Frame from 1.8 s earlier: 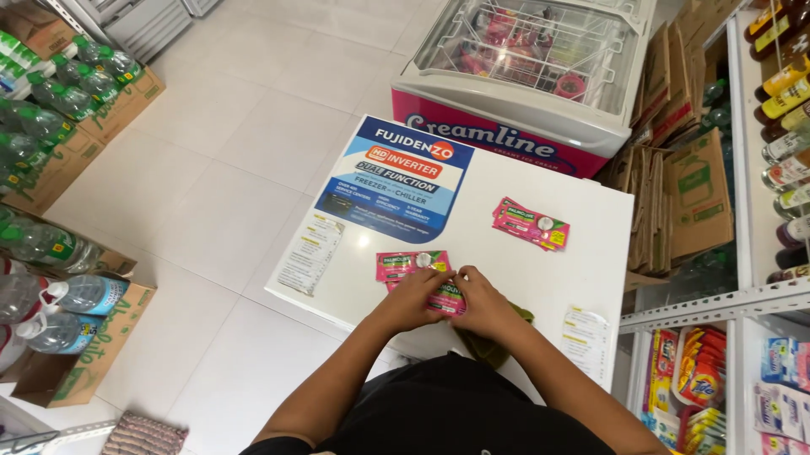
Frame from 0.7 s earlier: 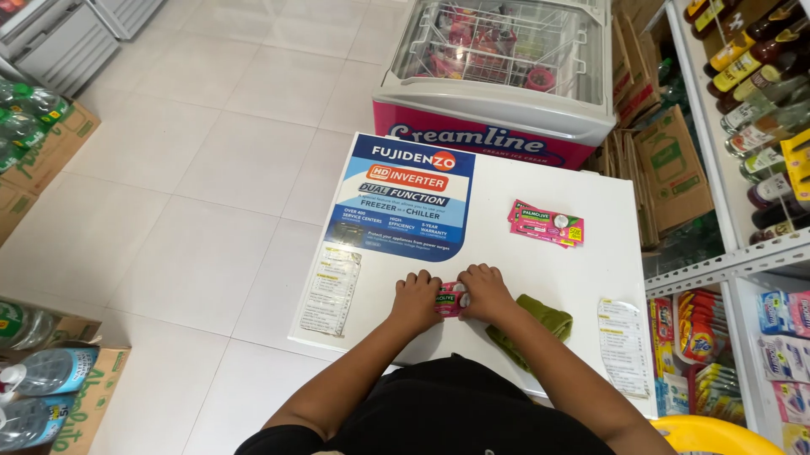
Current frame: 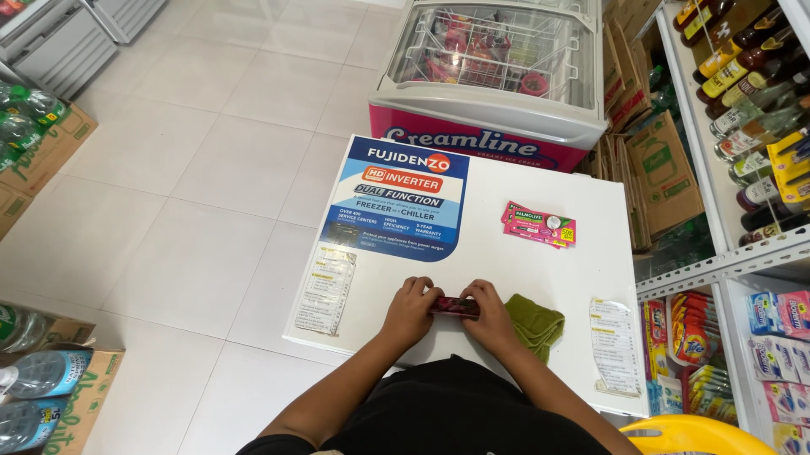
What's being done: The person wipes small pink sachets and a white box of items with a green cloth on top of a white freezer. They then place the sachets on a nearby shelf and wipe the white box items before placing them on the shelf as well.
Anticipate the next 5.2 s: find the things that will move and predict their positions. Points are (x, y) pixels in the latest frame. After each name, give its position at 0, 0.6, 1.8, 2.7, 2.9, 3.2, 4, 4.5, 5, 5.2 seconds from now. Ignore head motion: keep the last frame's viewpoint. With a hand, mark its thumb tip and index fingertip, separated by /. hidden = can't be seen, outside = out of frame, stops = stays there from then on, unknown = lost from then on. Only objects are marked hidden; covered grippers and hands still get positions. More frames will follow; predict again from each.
thick stack of pink sachets: (454, 306) (453, 303) (452, 306) (392, 410) (324, 447) outside outside outside outside outside
left hand: (427, 305)/(439, 298) (425, 310)/(432, 272) (437, 314)/(441, 289) (393, 439)/(374, 429) outside outside outside outside outside outside
right hand: (465, 318)/(464, 300) (466, 318)/(469, 301) (468, 317)/(465, 295) (410, 413)/(397, 381) (343, 444)/(329, 416) outside outside outside outside outside

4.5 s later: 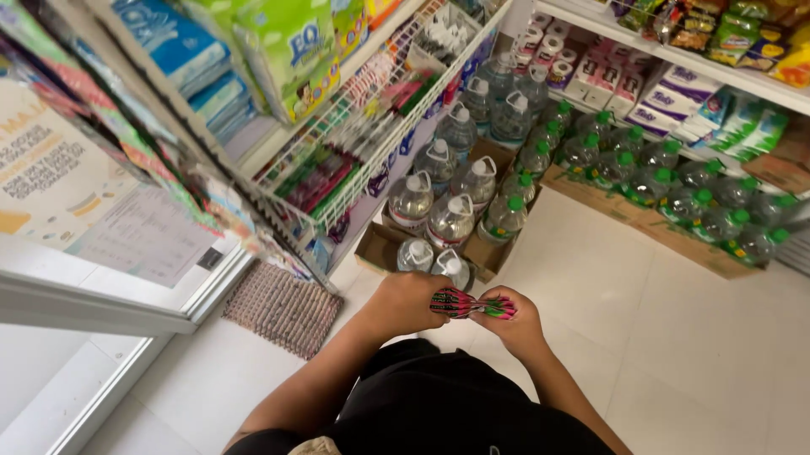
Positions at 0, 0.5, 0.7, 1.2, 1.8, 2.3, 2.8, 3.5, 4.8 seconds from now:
thick stack of pink sachets: (472, 305) (470, 183) (469, 112) (387, 64) (395, 72) (398, 78) (397, 77) (431, 40) hidden
left hand: (446, 322)/(449, 290) (443, 209)/(438, 198) (442, 146)/(434, 139) (367, 82)/(365, 74) (390, 92)/(379, 84) (387, 88)/(376, 87) (393, 86)/(379, 84) (430, 65)/(419, 68) outside
right hand: (471, 319)/(481, 303) (470, 208)/(469, 186) (472, 139)/(461, 116) (396, 61)/(388, 55) (403, 66)/(393, 73) (405, 72)/(396, 70) (401, 78)/(391, 74) (454, 61)/(447, 60) outside

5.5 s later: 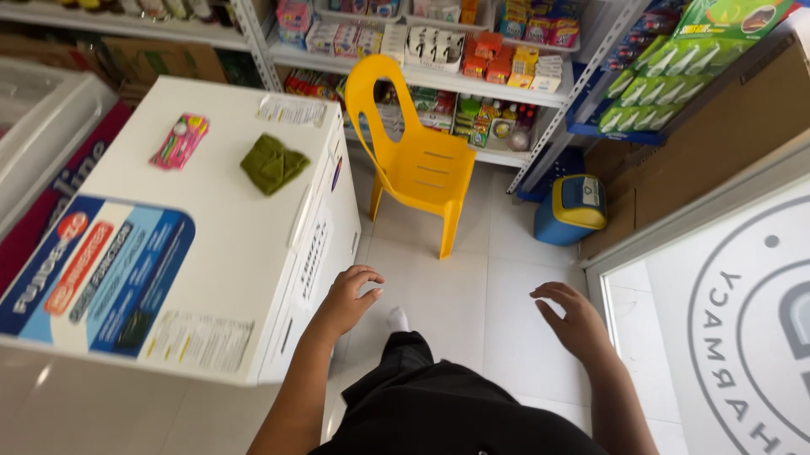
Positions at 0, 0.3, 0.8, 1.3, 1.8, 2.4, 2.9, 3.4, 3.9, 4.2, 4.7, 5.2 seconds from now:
left hand: (379, 292)/(384, 285) (392, 177)/(397, 173) (413, 127)/(417, 124) (456, 72)/(460, 76) (494, 66)/(498, 68) (495, 65)/(498, 69) (496, 70)/(498, 75) (478, 81)/(480, 85) (399, 153)/(396, 152) (348, 212)/(340, 207) (305, 202)/(286, 198) (274, 141)/(250, 139)
right hand: (539, 304)/(532, 297) (539, 195)/(534, 192) (545, 122)/(540, 117) outside outside stops

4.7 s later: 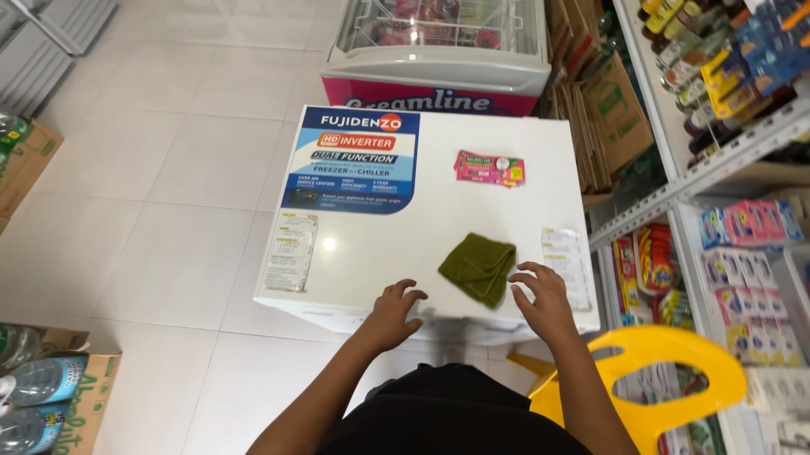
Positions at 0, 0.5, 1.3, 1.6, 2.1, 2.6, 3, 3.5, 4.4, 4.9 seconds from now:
green cloth: (478, 268) (477, 262) (458, 227) (447, 242) (423, 252) (425, 257) (412, 273) (344, 265) (367, 269) (388, 253)
small bunch of pink sachets: (490, 169) (480, 175) (477, 186) (477, 205) (460, 263) (439, 261) (404, 231) (372, 328) (385, 313) (431, 249)
left hand: (420, 322)/(425, 299) (505, 265)/(502, 239) (479, 225)/(466, 198) (465, 253)/(453, 225) (431, 249)/(421, 239) (425, 270)/(407, 239) (430, 306)/(427, 255) (340, 267)/(334, 236) (366, 266)/(358, 234) (382, 231)/(392, 222)
right hand: (515, 288)/(510, 283) (501, 185)/(504, 155) (484, 198)/(491, 180) (488, 220)/(492, 204) (460, 249)/(453, 252) (431, 262)/(414, 261) (409, 279)/(391, 285) (355, 274)/(336, 298) (375, 286)/(371, 290) (428, 247)/(426, 242)

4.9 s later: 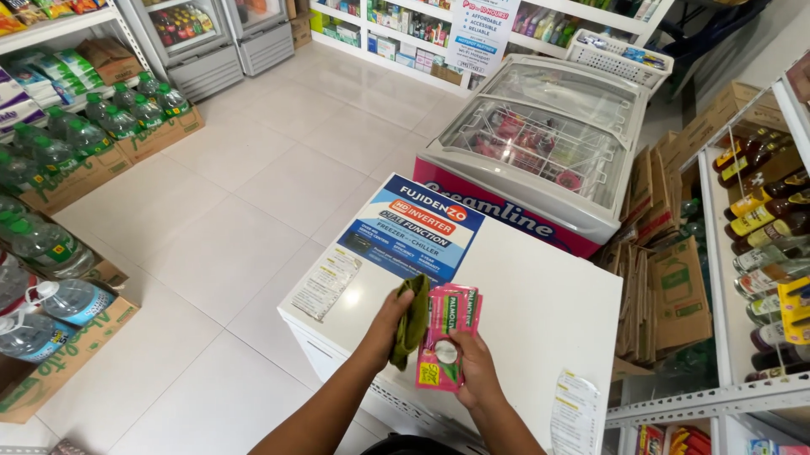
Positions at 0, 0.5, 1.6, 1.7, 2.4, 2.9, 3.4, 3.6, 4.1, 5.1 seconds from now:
green cloth: (410, 320) (435, 314) (422, 338) (400, 332) (360, 387) outside (404, 378) (406, 370) (409, 342) (456, 298)
small bunch of pink sachets: (449, 336) (496, 349) (456, 333) (451, 337) (404, 416) (430, 413) (476, 402) (513, 369) (491, 330) (462, 342)
pink Palmolive sachet: hidden (457, 330) (456, 379) (442, 378) outside (356, 414) (428, 438) (470, 389) (440, 318) (393, 311)
left hand: (415, 296)/(426, 293) (454, 318)/(442, 296) (413, 369)/(434, 313) (403, 360)/(413, 308) (341, 395)/(360, 350) outside (415, 360)/(422, 341) (417, 356)/(429, 341) (432, 320)/(419, 306) (463, 325)/(493, 271)
right hand: (448, 331)/(448, 326) (477, 333)/(478, 337) (453, 362)/(432, 346) (446, 368)/(428, 346) (377, 454)/(375, 432) (392, 451)/(395, 428) (448, 428)/(445, 405) (484, 387)/(481, 369) (477, 323)/(471, 316) (464, 303)/(454, 298)

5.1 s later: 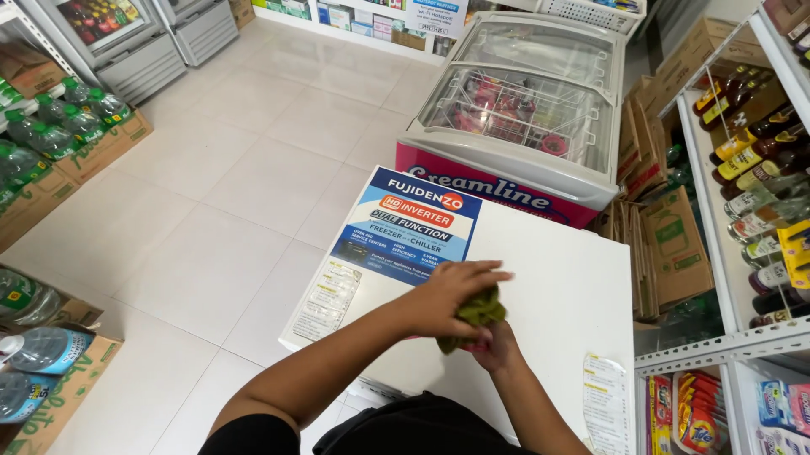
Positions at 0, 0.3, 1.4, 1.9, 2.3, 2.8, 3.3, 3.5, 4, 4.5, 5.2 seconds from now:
green cloth: (476, 311) (502, 314) (505, 275) (434, 290) (458, 335) (462, 306) (469, 285) (432, 281) (500, 332) (409, 333) (342, 329)
small bunch of pink sachets: (478, 341) (493, 279) (524, 289) (505, 291) (484, 300) (494, 289) (500, 299) (501, 311) (514, 301) (482, 336) (439, 302)
pink Palmolive sachet: hidden hidden (492, 336) (471, 321) (480, 324) (473, 329) (475, 340) (470, 337) (467, 297) (461, 370) (384, 296)
left hand: (488, 340)/(512, 276) (514, 343)/(528, 299) (523, 295)/(515, 245) (476, 311)/(453, 276) (480, 347)/(481, 313) (492, 342)/(469, 277) (485, 303)/(471, 260) (455, 269)/(427, 246) (530, 367)/(529, 324) (414, 327)/(407, 298) (378, 301)/(367, 292)
right hand: (475, 301)/(463, 295) (485, 299)/(473, 293) (500, 292)/(488, 282) (482, 299)/(474, 291) (483, 290)/(457, 292) (473, 304)/(465, 291) (480, 318)/(466, 307) (485, 331)/(467, 320) (495, 328)/(481, 320) (469, 354)/(456, 354) (429, 295)/(419, 289)

